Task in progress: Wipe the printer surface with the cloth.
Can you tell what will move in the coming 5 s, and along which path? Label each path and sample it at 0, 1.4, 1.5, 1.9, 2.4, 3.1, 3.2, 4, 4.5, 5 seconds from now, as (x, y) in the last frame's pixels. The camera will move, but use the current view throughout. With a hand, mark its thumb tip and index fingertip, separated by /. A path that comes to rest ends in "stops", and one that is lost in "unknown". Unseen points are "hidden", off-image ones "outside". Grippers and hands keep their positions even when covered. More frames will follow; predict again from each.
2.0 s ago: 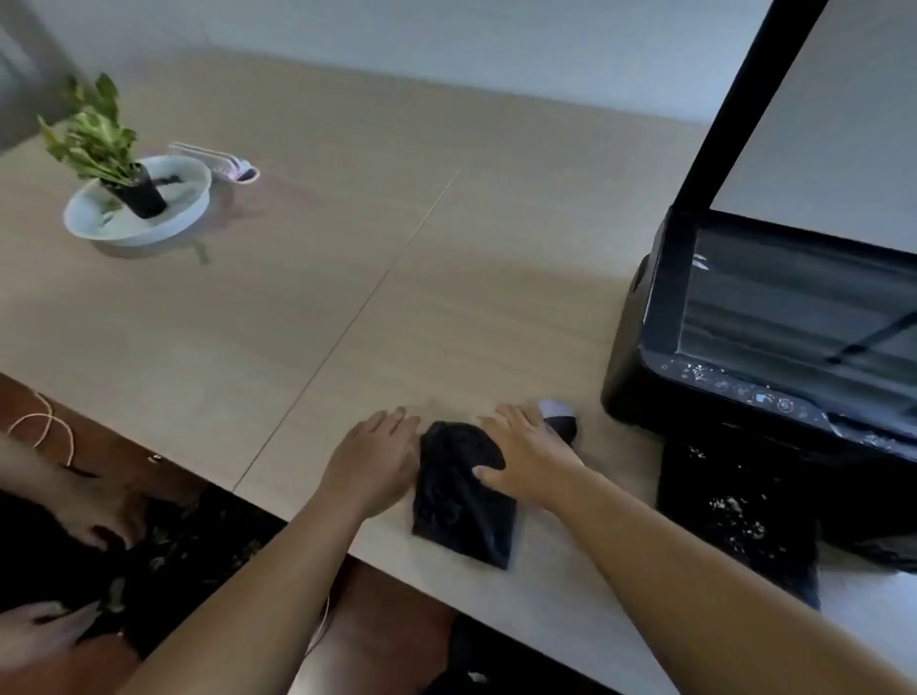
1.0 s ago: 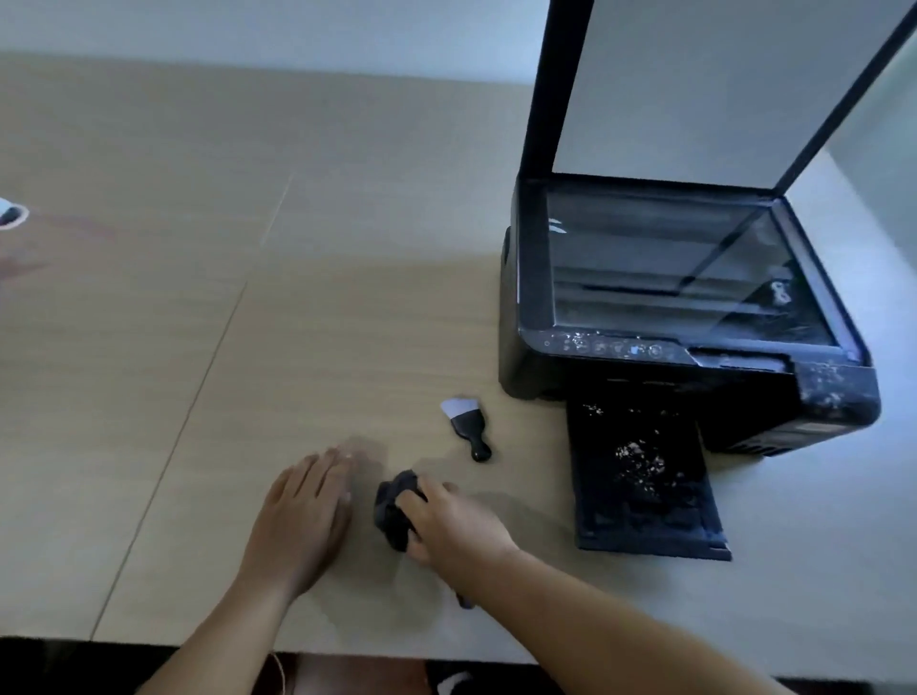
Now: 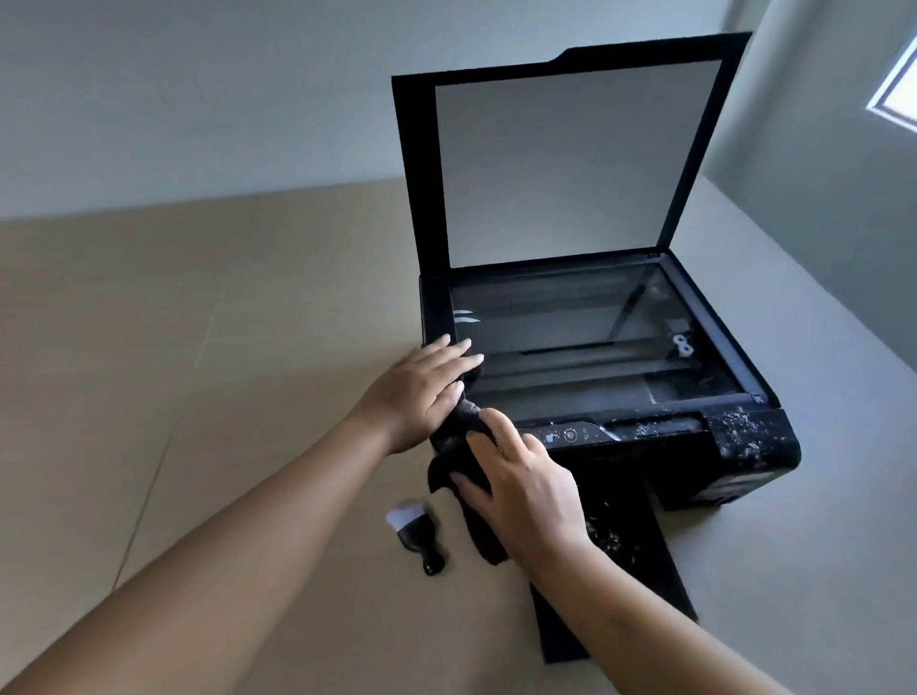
dark gray cleaning cloth: (464, 473) (522, 443) (494, 441) (598, 438) (559, 441) (518, 445) (532, 442) (485, 449) (517, 442) (600, 440)
left hand: (458, 381)/(475, 357) (452, 380)/(468, 343) (452, 378)/(467, 343) (452, 377)/(466, 340) (473, 367)/(460, 329) (475, 369)/(471, 325) (479, 367)/(480, 324) (488, 359)/(502, 322) (484, 358)/(498, 323) (504, 363)/(501, 322)
right hand: (456, 482)/(476, 456) (525, 483)/(530, 432) (485, 480)/(492, 428) (595, 496)/(599, 424) (558, 494)/(565, 428) (527, 495)/(524, 426) (534, 493)/(540, 425) (500, 508)/(488, 435) (542, 505)/(526, 426) (598, 503)/(603, 429)

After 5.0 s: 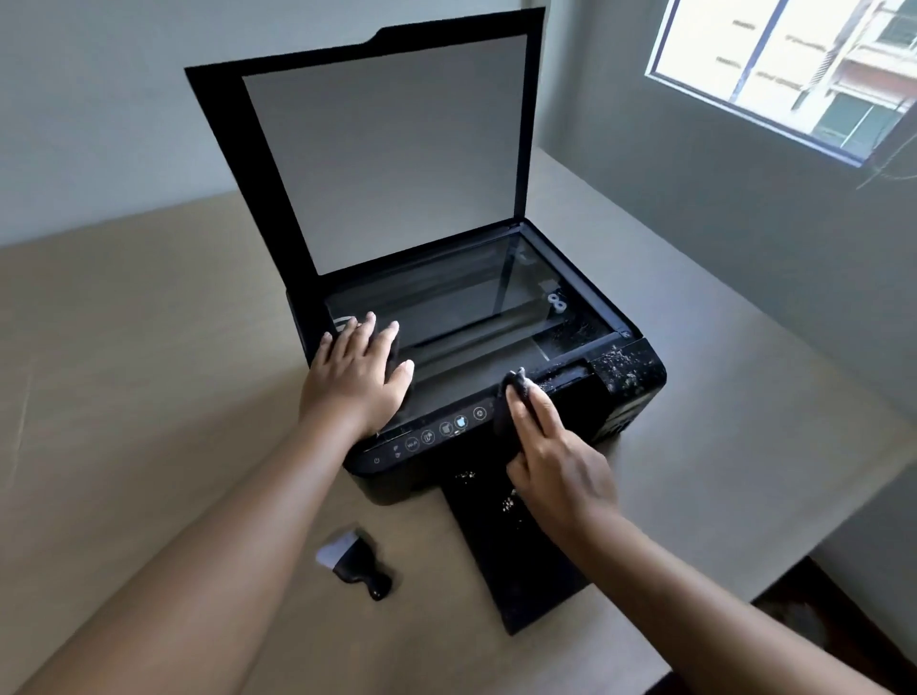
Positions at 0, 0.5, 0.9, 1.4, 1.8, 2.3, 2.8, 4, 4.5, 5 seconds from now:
dark gray cleaning cloth: (513, 406) (526, 402) (562, 386) (524, 389) (561, 373) (555, 379) (566, 379) (585, 383) (554, 396) (576, 387)
left hand: (405, 358)/(391, 318) (409, 358)/(392, 319) (487, 434)/(464, 352) (493, 431)/(467, 349) stops
right hand: (525, 464)/(513, 394) (549, 457)/(529, 393) (572, 438)/(560, 375) (545, 432)/(525, 368) (567, 418)/(560, 348) (563, 429)/(549, 357) (572, 432)/(565, 361) (599, 421)/(582, 359) (572, 439)/(549, 385) (592, 422)/(570, 376)

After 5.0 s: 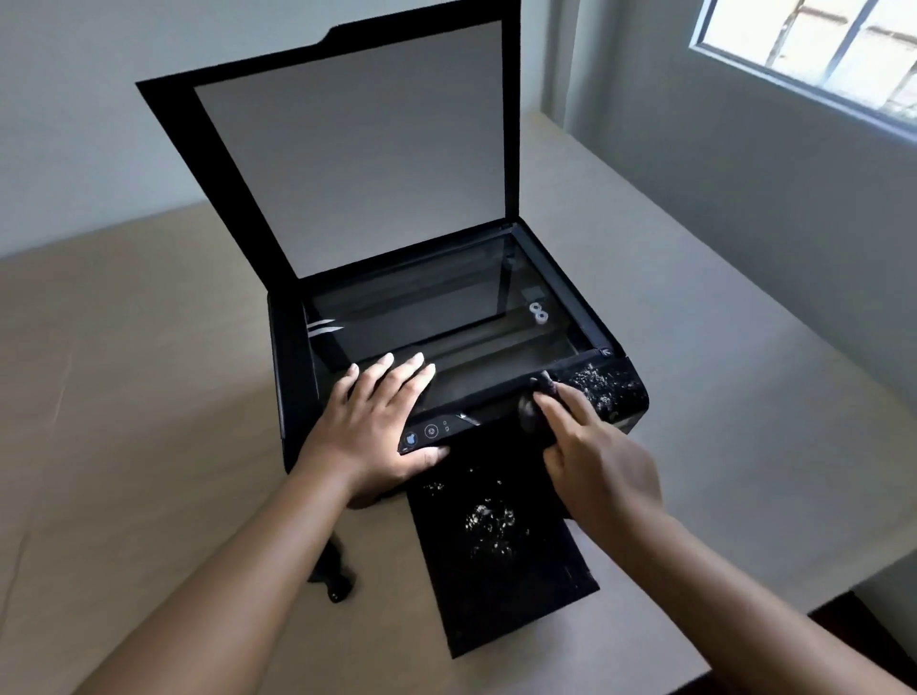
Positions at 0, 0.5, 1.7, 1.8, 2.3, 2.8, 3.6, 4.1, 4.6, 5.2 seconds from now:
dark gray cleaning cloth: (537, 408) (593, 450) (588, 386) (588, 416) (607, 409) (605, 400) (608, 406) (612, 418) (623, 417) (596, 398)
left hand: (444, 447)/(427, 361) (441, 449)/(427, 361) (499, 427)/(467, 354) (498, 428)/(466, 355) (513, 433)/(471, 344) (586, 421)/(522, 330) (588, 417)/(512, 325) stops
right hand: (551, 448)/(532, 396) (613, 433)/(601, 382) (585, 391)/(589, 362) (573, 401)/(572, 366) (588, 398)/(577, 363) (593, 399)/(574, 381) (600, 411)/(573, 397) (608, 418)/(573, 404) (634, 423)/(579, 406) (587, 389)/(554, 368)

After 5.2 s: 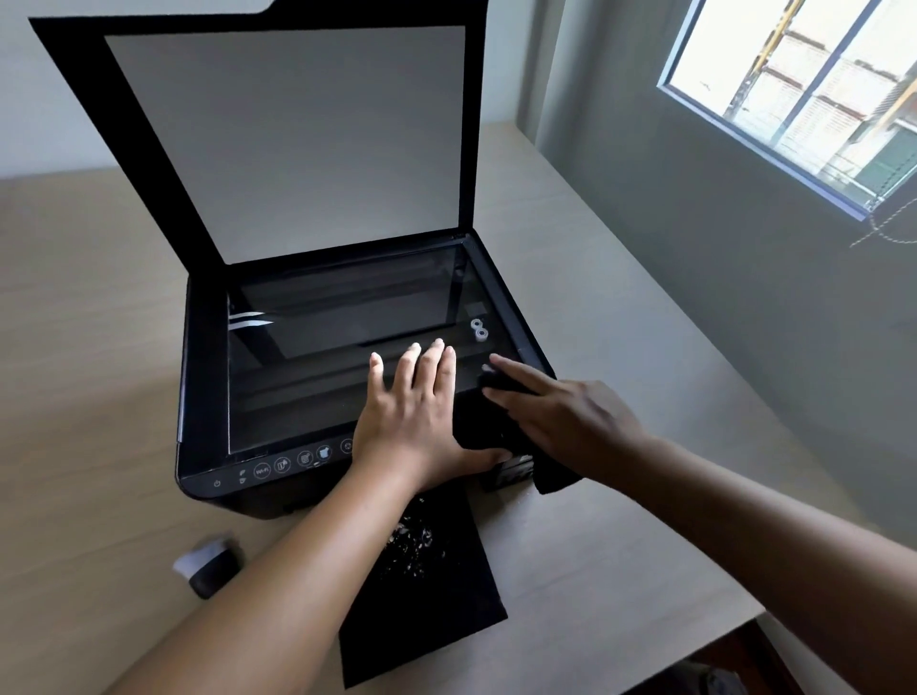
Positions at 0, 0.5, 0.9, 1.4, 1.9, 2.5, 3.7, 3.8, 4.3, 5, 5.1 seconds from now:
dark gray cleaning cloth: (524, 423) (532, 427) (522, 386) (506, 377) (497, 386) (479, 388) (510, 378) (507, 377) (527, 387) stops
left hand: (510, 445)/(445, 337) (512, 445)/(446, 339) (513, 443)/(447, 337) (423, 454)/(405, 363) stops
right hand: (517, 413)/(486, 388) (524, 409)/(503, 378) (505, 416)/(503, 370) (507, 393)/(495, 360) (484, 412)/(485, 357) (467, 412)/(465, 368) (507, 381)/(501, 367) (502, 386)/(497, 376) (528, 402)/(522, 377) stops

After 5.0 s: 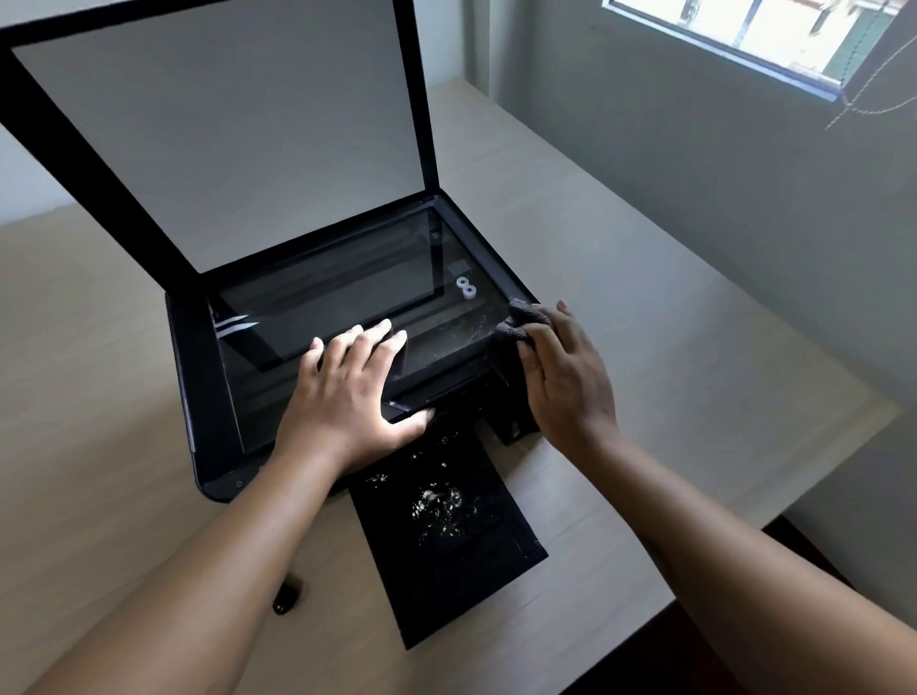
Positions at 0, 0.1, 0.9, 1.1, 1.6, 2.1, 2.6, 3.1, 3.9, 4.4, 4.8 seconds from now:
dark gray cleaning cloth: (521, 335) (521, 337) (477, 345) (495, 342) (510, 339) (509, 349) (524, 382) (548, 411) (624, 354) (552, 426) (528, 386)
right hand: (527, 337)/(520, 329) (529, 341)/(520, 330) (477, 351)/(468, 341) (499, 351)/(489, 338) (514, 346)/(504, 324) (521, 366)/(524, 313) (544, 364)/(547, 347) (573, 380)/(594, 369) (685, 322)/(709, 323) (509, 375)/(506, 326) (505, 395)/(513, 342)

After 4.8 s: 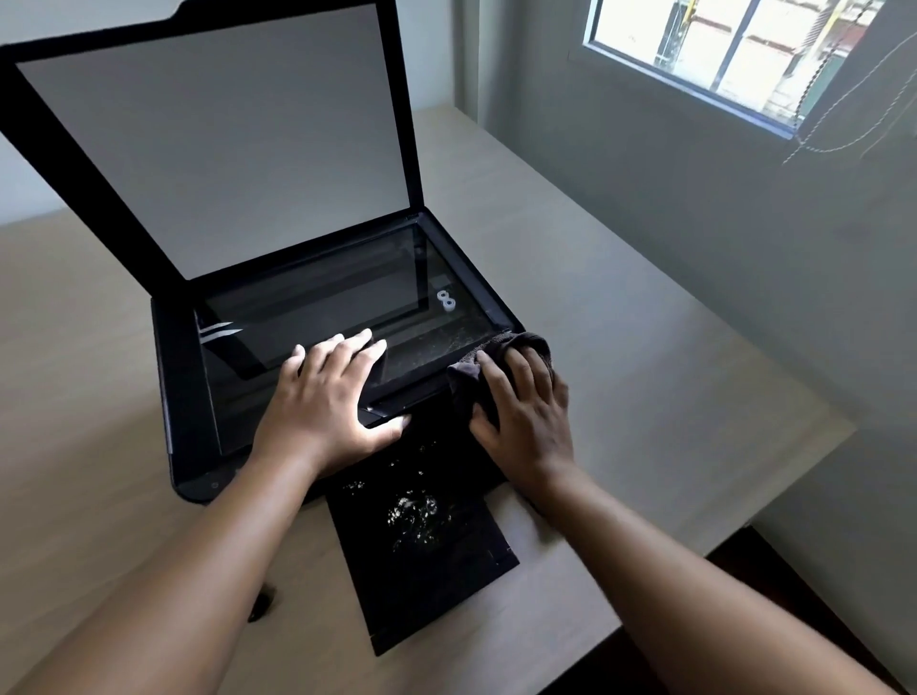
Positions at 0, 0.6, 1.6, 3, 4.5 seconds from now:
dark gray cleaning cloth: (502, 394) (507, 389) (531, 452) (495, 403) (525, 400)
right hand: (480, 402)/(488, 352) (478, 392)/(481, 355) (466, 400)/(530, 393) (481, 413)/(474, 380) (472, 373)/(543, 349)

